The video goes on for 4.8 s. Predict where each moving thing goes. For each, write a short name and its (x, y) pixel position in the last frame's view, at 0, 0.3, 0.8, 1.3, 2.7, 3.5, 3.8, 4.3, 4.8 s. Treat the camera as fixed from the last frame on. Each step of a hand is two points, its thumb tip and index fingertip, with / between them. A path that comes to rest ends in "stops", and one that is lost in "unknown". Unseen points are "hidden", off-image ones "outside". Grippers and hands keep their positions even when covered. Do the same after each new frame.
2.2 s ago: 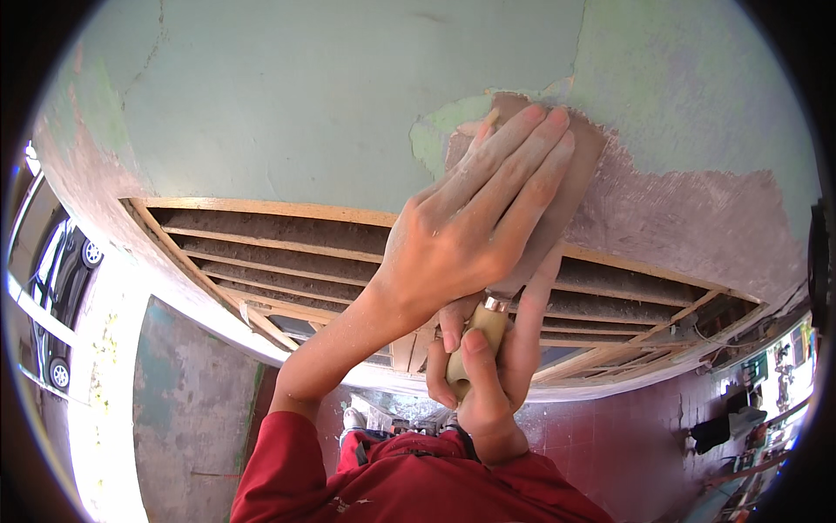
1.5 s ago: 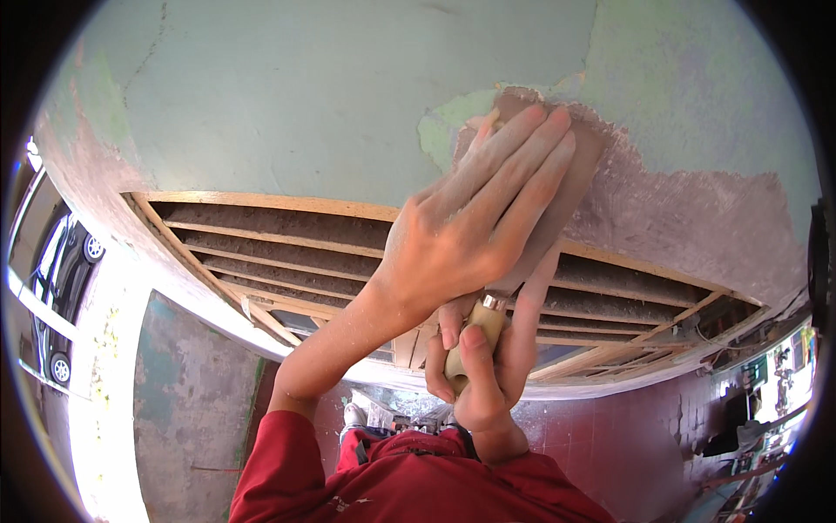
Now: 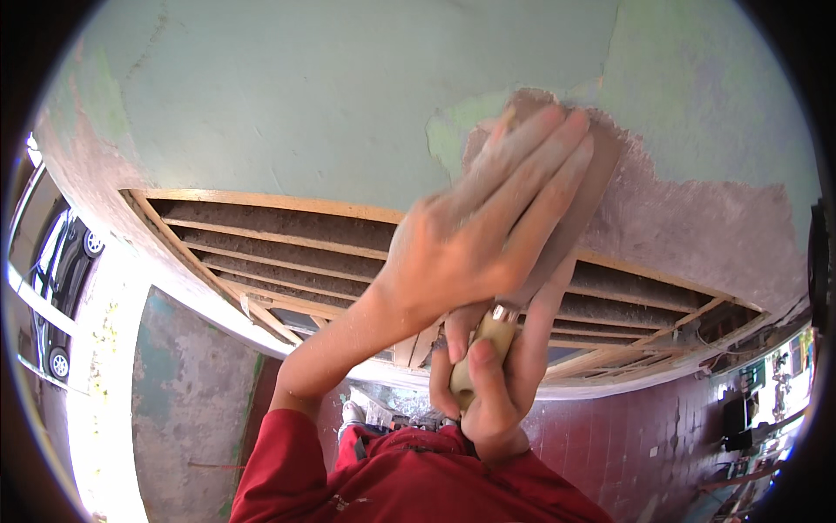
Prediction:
metal paint scraper with wooden handle: (533, 261) (519, 274) (521, 263) (517, 271) (522, 257) (498, 280) (501, 270) (503, 267) (493, 281)
left hand: (538, 186)/(572, 147) (531, 194)/(569, 157) (533, 193)/(567, 154) (529, 195)/(561, 155) (529, 185)/(561, 149) (509, 206)/(539, 167) (510, 200)/(545, 160) (508, 197)/(537, 161) (503, 209)/(531, 166)
right hand: (479, 341)/(549, 246) (470, 344)/(539, 252) (466, 344)/(539, 249) (465, 346)/(537, 249) (467, 339)/(536, 244) (451, 350)/(517, 259) (450, 345)/(511, 254) (453, 343)/(513, 255) (448, 351)/(510, 267)

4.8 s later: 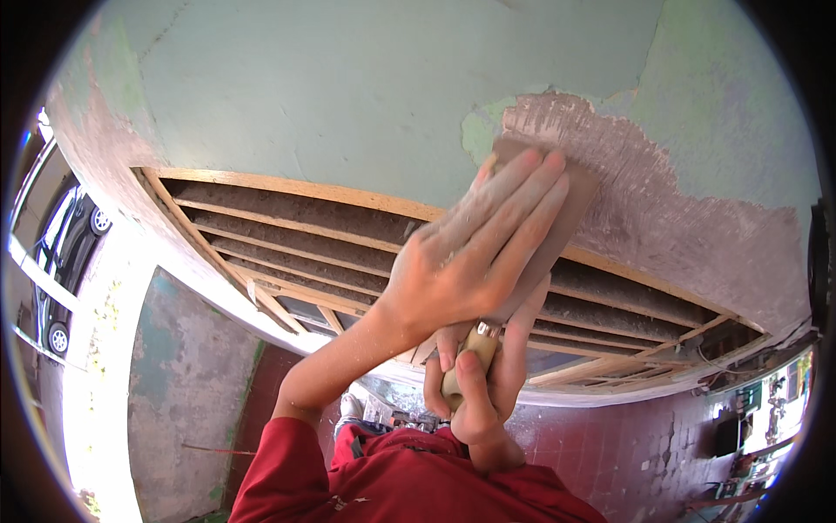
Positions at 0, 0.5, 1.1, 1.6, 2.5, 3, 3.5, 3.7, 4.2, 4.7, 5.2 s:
metal paint scraper with wooden handle: (512, 281) (523, 257) (515, 275) (524, 281) (525, 293) (518, 293) (510, 291) (519, 278) (509, 295) (517, 279) (506, 301)
left hand: (526, 211)/(558, 170) (532, 191)/(567, 155) (525, 202)/(560, 166) (526, 220)/(556, 181) (527, 241)/(548, 202) (520, 233)/(544, 188) (514, 238)/(538, 194) (519, 229)/(545, 181) (516, 230)/(541, 190) (522, 215)/(548, 175) (517, 228)/(547, 187)
right hand: (463, 350)/(527, 268) (469, 335)/(528, 247) (470, 335)/(521, 249) (475, 355)/(543, 270) (484, 363)/(537, 284) (480, 357)/(529, 275) (474, 359)/(512, 277) (476, 355)/(526, 272) (469, 360)/(533, 277) (468, 362)/(532, 270) (464, 365)/(512, 280)

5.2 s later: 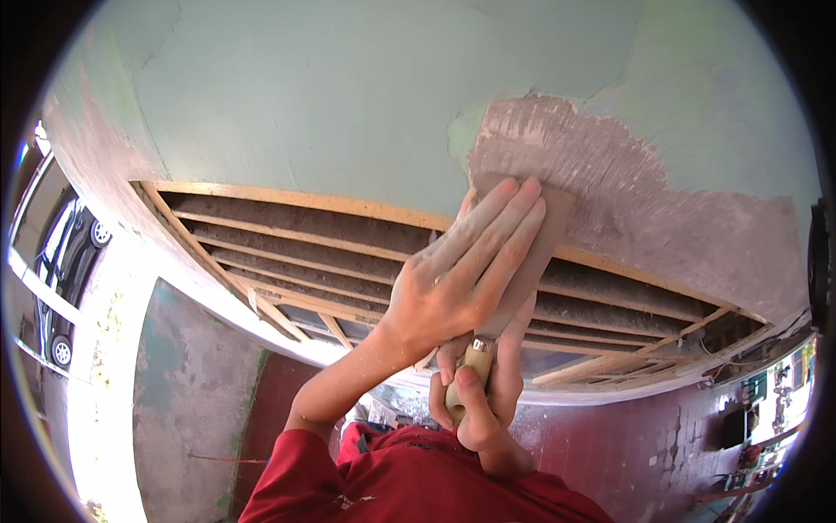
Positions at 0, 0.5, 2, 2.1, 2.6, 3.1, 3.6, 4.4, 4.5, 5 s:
metal paint scraper with wooden handle: (500, 303) (514, 272) (503, 272) (496, 283) (507, 275) (504, 285) (508, 273) (501, 292) (503, 283) (498, 292)
left hand: (509, 230)/(537, 189) (520, 218)/(550, 168) (515, 218)/(540, 167) (511, 228)/(534, 178) (514, 214)/(545, 165) (516, 223)/(548, 179) (518, 219)/(548, 171) (508, 234)/(529, 187) stops
right hand: (461, 367)/(507, 282) (468, 348)/(529, 257) (459, 347)/(513, 257) (456, 353)/(517, 261) (460, 344)/(495, 255) (464, 345)/(506, 262) (467, 344)/(504, 259) (466, 354)/(518, 265) (466, 354)/(514, 268) (463, 356)/(508, 276)

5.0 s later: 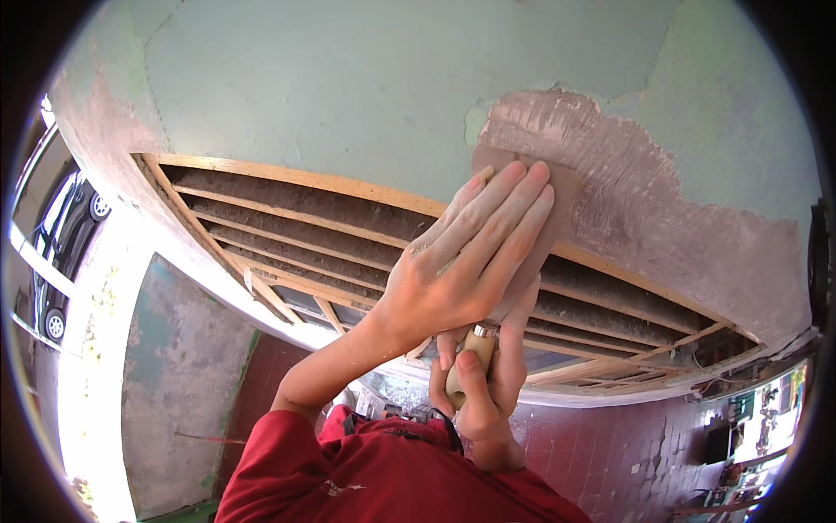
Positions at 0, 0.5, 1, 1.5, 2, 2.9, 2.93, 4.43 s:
metal paint scraper with wooden handle: (502, 286) (514, 282) (505, 286) (501, 298) (500, 283) (486, 285) (483, 292) (483, 276)
left hand: (512, 232)/(539, 179) (524, 228)/(552, 183) (515, 232)/(543, 177) (510, 234)/(538, 191) (509, 228)/(537, 176) (506, 221)/(541, 182) (502, 226)/(537, 190) (506, 214)/(547, 170)
right hand: (462, 350)/(512, 270) (470, 350)/(532, 266) (461, 360)/(519, 273) (459, 363)/(518, 281) (452, 356)/(508, 269) (436, 350)/(488, 264) (434, 355)/(487, 268) (430, 345)/(510, 253)

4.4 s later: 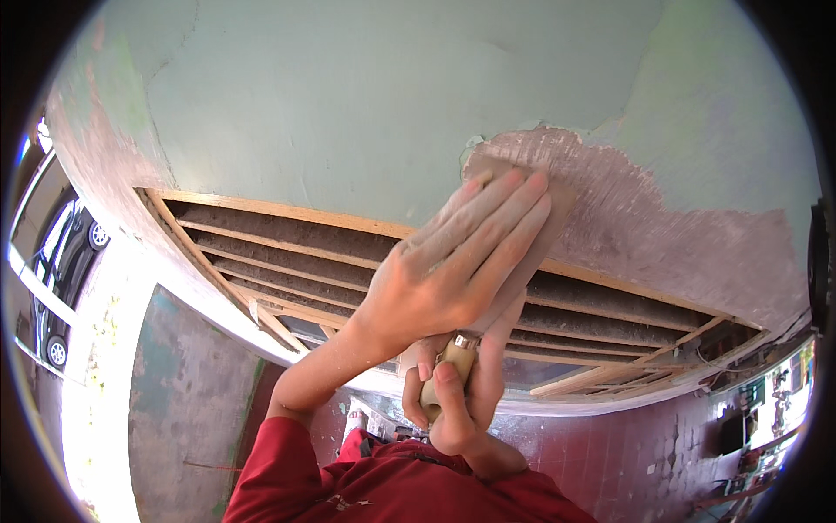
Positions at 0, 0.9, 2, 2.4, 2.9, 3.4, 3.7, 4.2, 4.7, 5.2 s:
metal paint scraper with wooden handle: (487, 299) (501, 283) (488, 313) (494, 298) (457, 306) (564, 245) (527, 274) (474, 262) (477, 265) (491, 263)
left hand: (505, 240)/(541, 198) (512, 230)/(547, 182) (499, 249)/(527, 208) (503, 246)/(529, 200) (433, 296)/(449, 274) (362, 327)/(350, 312) (369, 328)/(368, 315) (385, 329)/(383, 322) (386, 328)/(384, 320) (373, 325)/(376, 315)
right hand: (441, 366)/(510, 275) (455, 348)/(509, 263) (442, 374)/(501, 295) (451, 370)/(509, 286) (438, 365)/(474, 291) (504, 306)/(562, 244) (493, 337)/(549, 268) (440, 320)/(508, 249) (436, 326)/(503, 259) (455, 319)/(521, 256)

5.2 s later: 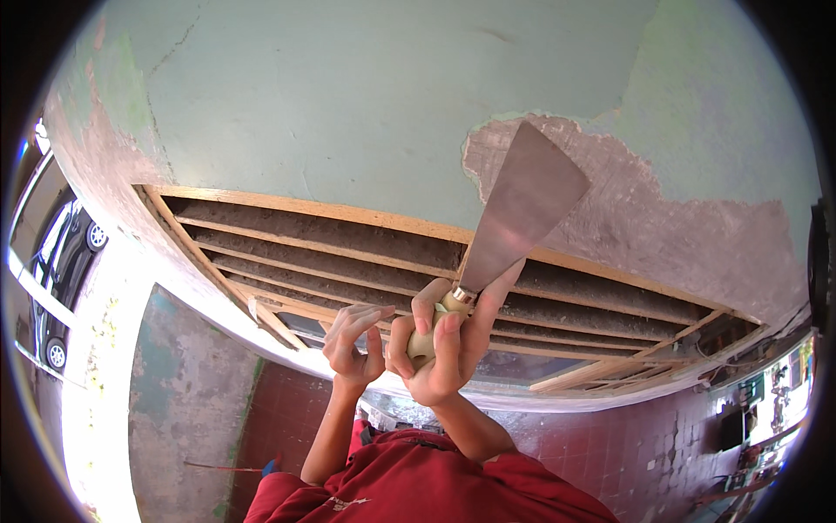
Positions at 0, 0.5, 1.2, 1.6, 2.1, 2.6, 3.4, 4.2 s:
metal paint scraper with wooden handle: (491, 255) (571, 316) (568, 277) (561, 281) (565, 279) (565, 284) (568, 286) (572, 287)
left hand: (373, 320)/(376, 311) (377, 315)/(381, 306) (544, 236)/(583, 210) (575, 224)/(613, 198) (582, 212)/(622, 191) (581, 215)/(625, 193) (587, 213)/(631, 191) (581, 222)/(623, 192)
right hand: (456, 312)/(521, 248) (552, 364)/(577, 304) (532, 338)/(576, 270) (508, 341)/(580, 273) (495, 348)/(467, 359) (495, 355)/(474, 364) (504, 355)/(479, 365) (525, 357)/(492, 364)

